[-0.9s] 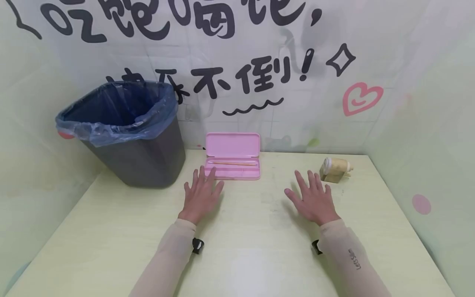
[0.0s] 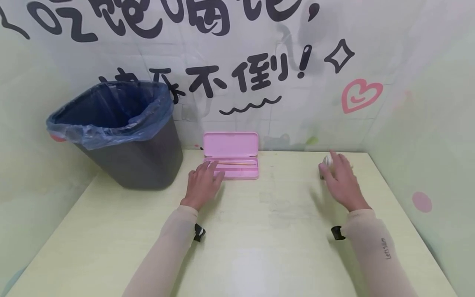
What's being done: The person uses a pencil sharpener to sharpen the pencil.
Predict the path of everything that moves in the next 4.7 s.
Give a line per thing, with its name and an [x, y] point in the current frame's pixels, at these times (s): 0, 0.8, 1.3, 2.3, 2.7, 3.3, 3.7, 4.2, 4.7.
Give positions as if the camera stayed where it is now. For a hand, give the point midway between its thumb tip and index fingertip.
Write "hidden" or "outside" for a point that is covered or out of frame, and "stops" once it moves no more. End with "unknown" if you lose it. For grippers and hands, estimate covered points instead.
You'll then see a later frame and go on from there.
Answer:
pencil: [232, 163] [232, 163] [232, 163] [234, 164] [235, 165] [235, 163] [236, 162] [246, 165] [253, 173]
yellow hand-crank pencil sharpener: [332, 167] [332, 167] [336, 166] [335, 167] [335, 166] [334, 167] [332, 170] [324, 177] [319, 182]
left hand: [214, 165] [220, 161] [221, 161] [222, 163] [223, 163] [222, 162] [222, 164] [231, 167] [238, 175]
right hand: [320, 156] [340, 156] [334, 161] [332, 163] [332, 163] [330, 165] [328, 167] [320, 173] [314, 180]

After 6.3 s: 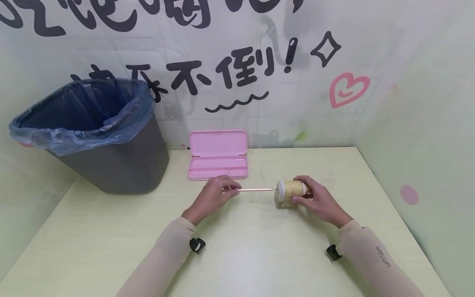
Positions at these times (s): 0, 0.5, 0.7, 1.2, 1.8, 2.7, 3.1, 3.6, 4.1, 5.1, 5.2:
left hand: [233, 191] [236, 193] [236, 193] [238, 193] [239, 192] [244, 192] [246, 192] [262, 186] [275, 188] [275, 193] [275, 193]
right hand: [285, 190] [281, 193] [280, 193] [280, 193] [280, 193] [279, 194] [278, 194] [278, 193] [278, 192] [292, 193] [293, 196]

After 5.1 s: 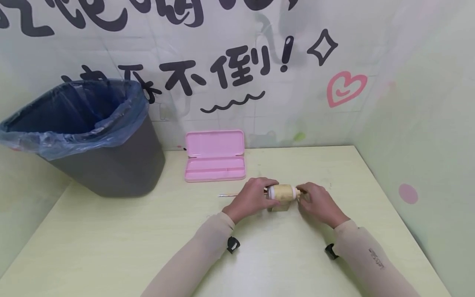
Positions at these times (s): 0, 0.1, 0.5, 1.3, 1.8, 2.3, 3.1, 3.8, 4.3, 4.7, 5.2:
right hand: [289, 194] [290, 197] [289, 202] [291, 210] [295, 208] [294, 189] [290, 178] [288, 189] [289, 193] [287, 200] [289, 208]

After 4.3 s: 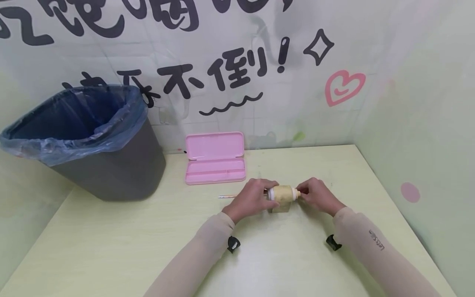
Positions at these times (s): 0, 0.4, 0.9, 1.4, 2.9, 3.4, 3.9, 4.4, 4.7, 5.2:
right hand: [289, 194] [287, 200] [289, 209] [291, 212] [296, 199] [291, 180] [289, 178] [288, 191] [288, 199] [288, 206]

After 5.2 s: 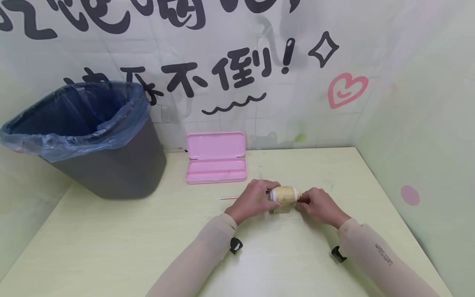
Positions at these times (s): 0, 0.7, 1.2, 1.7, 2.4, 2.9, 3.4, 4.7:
right hand: [289, 207] [292, 212] [296, 210] [298, 197] [292, 180] [288, 184] [288, 188] [289, 207]

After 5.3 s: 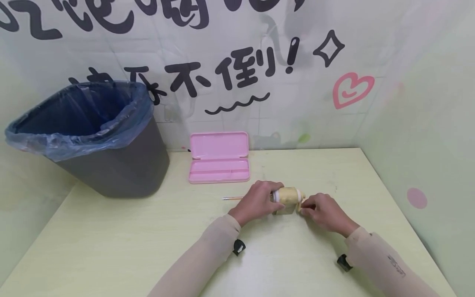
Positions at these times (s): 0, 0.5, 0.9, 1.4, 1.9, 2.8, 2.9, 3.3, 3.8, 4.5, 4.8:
right hand: [293, 211] [296, 214] [298, 213] [301, 199] [296, 182] [291, 190] [292, 191] [293, 197] [292, 203] [294, 213] [295, 215]

